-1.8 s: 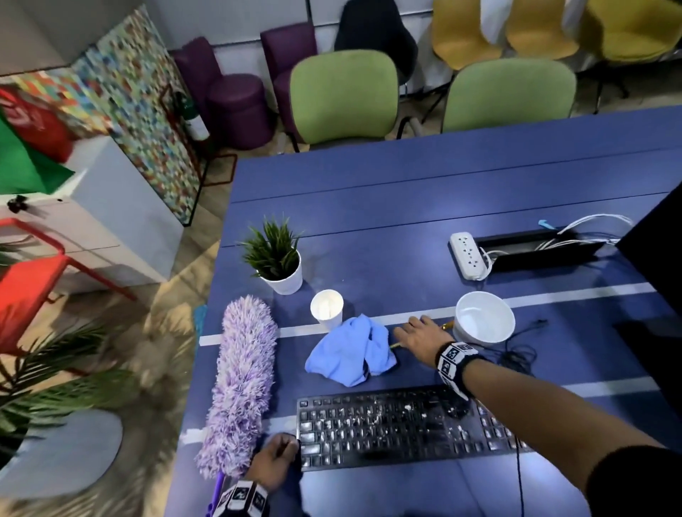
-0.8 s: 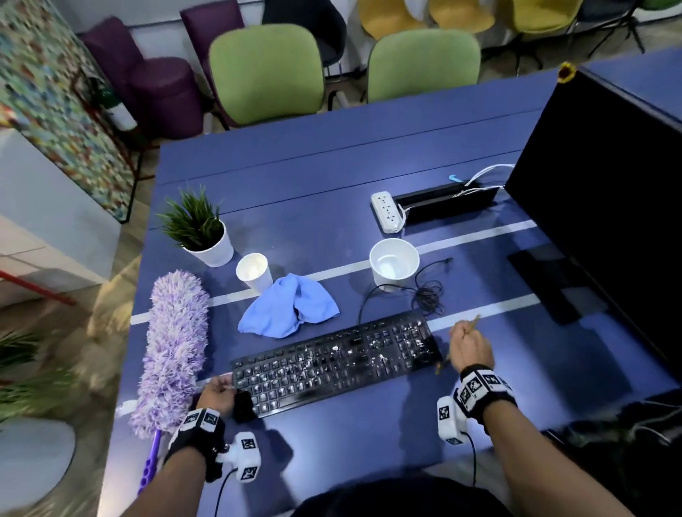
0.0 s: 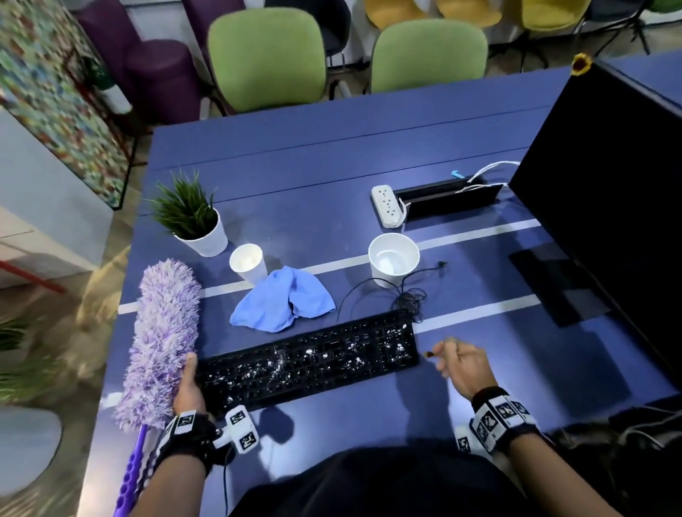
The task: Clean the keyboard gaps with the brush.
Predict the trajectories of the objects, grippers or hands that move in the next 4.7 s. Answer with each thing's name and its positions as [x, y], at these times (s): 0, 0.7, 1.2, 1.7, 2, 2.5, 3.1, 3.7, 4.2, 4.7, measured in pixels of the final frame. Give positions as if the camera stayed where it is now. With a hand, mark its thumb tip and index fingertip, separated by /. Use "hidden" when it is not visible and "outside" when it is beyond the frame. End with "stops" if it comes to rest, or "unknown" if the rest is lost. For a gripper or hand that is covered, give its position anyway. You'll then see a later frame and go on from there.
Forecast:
black keyboard: [319, 362] [306, 361] [305, 362] [303, 361] stops
small yellow-handled brush: [452, 354] [430, 361] [430, 360] [431, 348] [437, 347] [430, 356] [419, 347] [417, 348] [410, 336] [404, 342]
right hand: [449, 340]/[433, 355] [424, 365]/[420, 366] [423, 360]/[419, 361] [424, 343]/[418, 346] [431, 342]/[424, 346] [421, 351]/[414, 352] [411, 345]/[404, 343] [412, 343]/[405, 344] [403, 333]/[395, 328] [395, 338]/[389, 337]

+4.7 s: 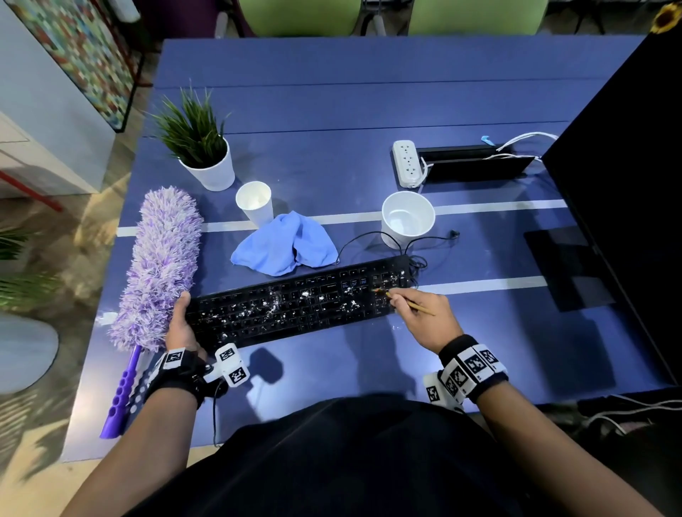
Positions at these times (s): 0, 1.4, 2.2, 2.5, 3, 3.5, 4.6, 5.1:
small yellow-handled brush: [406, 302] [427, 285] [427, 285] [430, 284] [421, 281] [410, 289] [411, 309] [411, 301]
right hand: [397, 297]/[391, 295] [421, 280]/[413, 279] [424, 280]/[416, 278] [424, 279]/[417, 283] [415, 277]/[407, 273] [402, 281]/[396, 276] [403, 304]/[396, 303] [406, 295]/[399, 294]

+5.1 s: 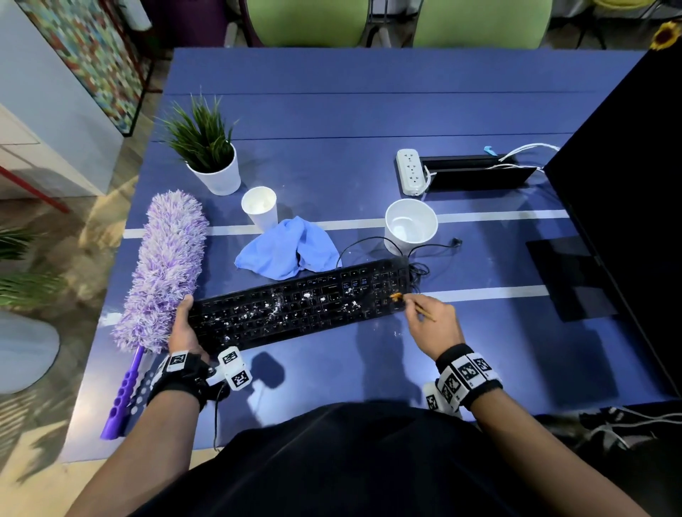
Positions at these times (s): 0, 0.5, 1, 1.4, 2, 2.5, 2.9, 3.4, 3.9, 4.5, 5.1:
small yellow-handled brush: [413, 307] [414, 302] [407, 308] [396, 298] [406, 294] [416, 281] [412, 274] [375, 309] [365, 316] [376, 314] [383, 312]
right hand: [408, 301]/[402, 300] [406, 296]/[400, 291] [401, 300]/[393, 301] [390, 293]/[383, 290] [401, 288]/[395, 289] [410, 274]/[404, 269] [406, 268]/[400, 263] [368, 306]/[361, 303] [357, 312]/[351, 312] [367, 310]/[361, 312] [377, 306]/[370, 309]

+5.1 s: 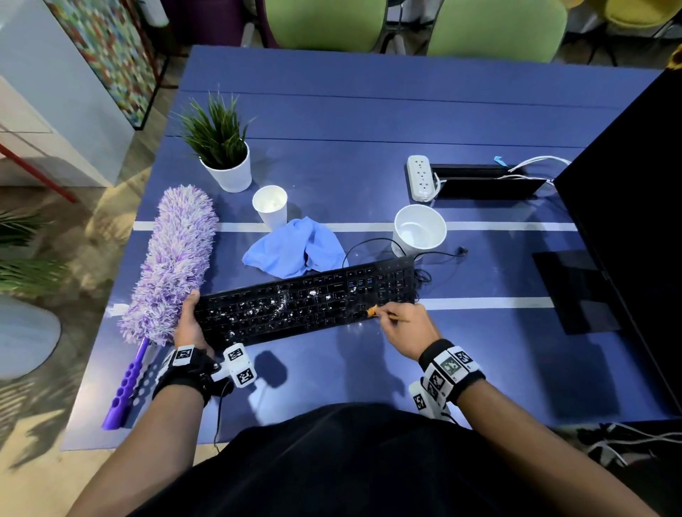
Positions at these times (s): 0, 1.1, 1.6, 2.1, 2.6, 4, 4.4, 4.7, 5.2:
small yellow-handled brush: [389, 316] [372, 309] [375, 316] [387, 298] [375, 300] [394, 300] [372, 309] [351, 304] [346, 311]
right hand: [383, 310]/[376, 313] [365, 303]/[358, 299] [371, 312]/[362, 315] [383, 294]/[375, 287] [368, 298]/[359, 292] [389, 297]/[382, 296] [367, 307]/[358, 306] [346, 303]/[337, 299] [337, 308]/[330, 305]

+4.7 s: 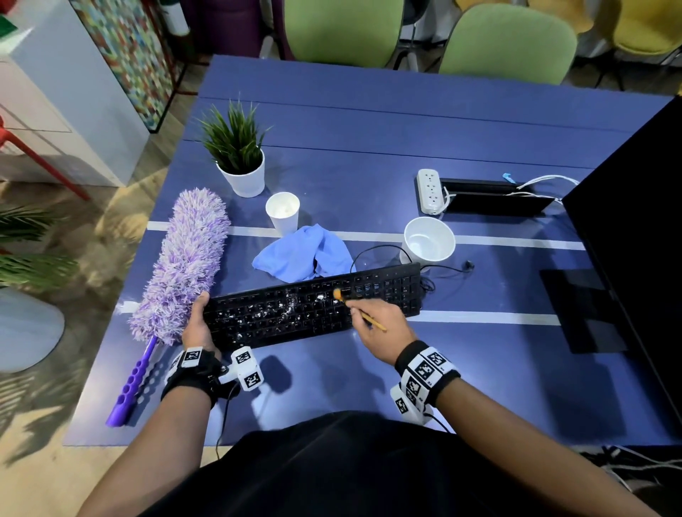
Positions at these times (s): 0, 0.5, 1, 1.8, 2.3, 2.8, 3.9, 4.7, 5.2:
small yellow-handled brush: [360, 312] [355, 319] [351, 321] [366, 322] [375, 311] [370, 315] [343, 304] [354, 320] [351, 316]
right hand: [355, 311]/[346, 307] [346, 315]/[338, 312] [346, 318]/[339, 319] [357, 318]/[352, 322] [370, 306]/[362, 303] [361, 309]/[355, 317] [334, 298]/[328, 298] [348, 315]/[343, 315] [345, 310]/[338, 309]

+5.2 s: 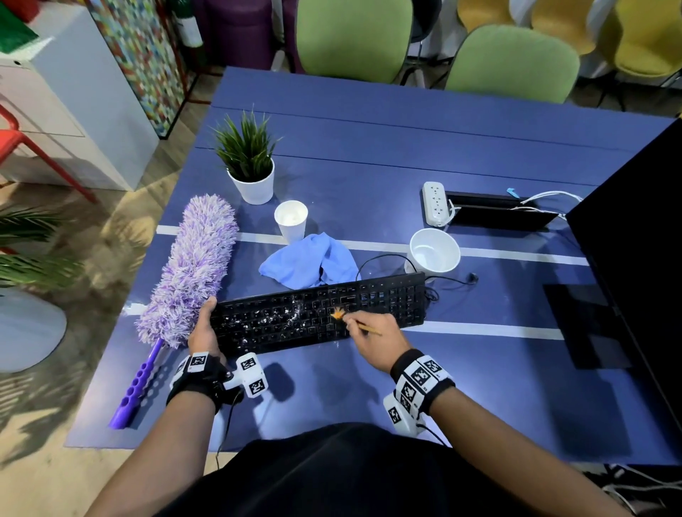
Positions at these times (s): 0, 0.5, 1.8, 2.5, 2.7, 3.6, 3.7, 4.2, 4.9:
small yellow-handled brush: [357, 324] [339, 337] [319, 327] [298, 336] [308, 331] [313, 314] [311, 317] [307, 314] [311, 331]
left hand: [219, 297]/[225, 310] [220, 297]/[226, 310] [236, 325]/[233, 303] [218, 324]/[228, 296] [218, 319]/[230, 289] stops
right hand: [352, 318]/[344, 316] [332, 333]/[325, 328] [310, 322]/[304, 322] [289, 328]/[286, 333] [301, 324]/[297, 327] [305, 309]/[300, 305] [306, 310]/[300, 307] [300, 307]/[295, 307] [307, 324]/[301, 327]

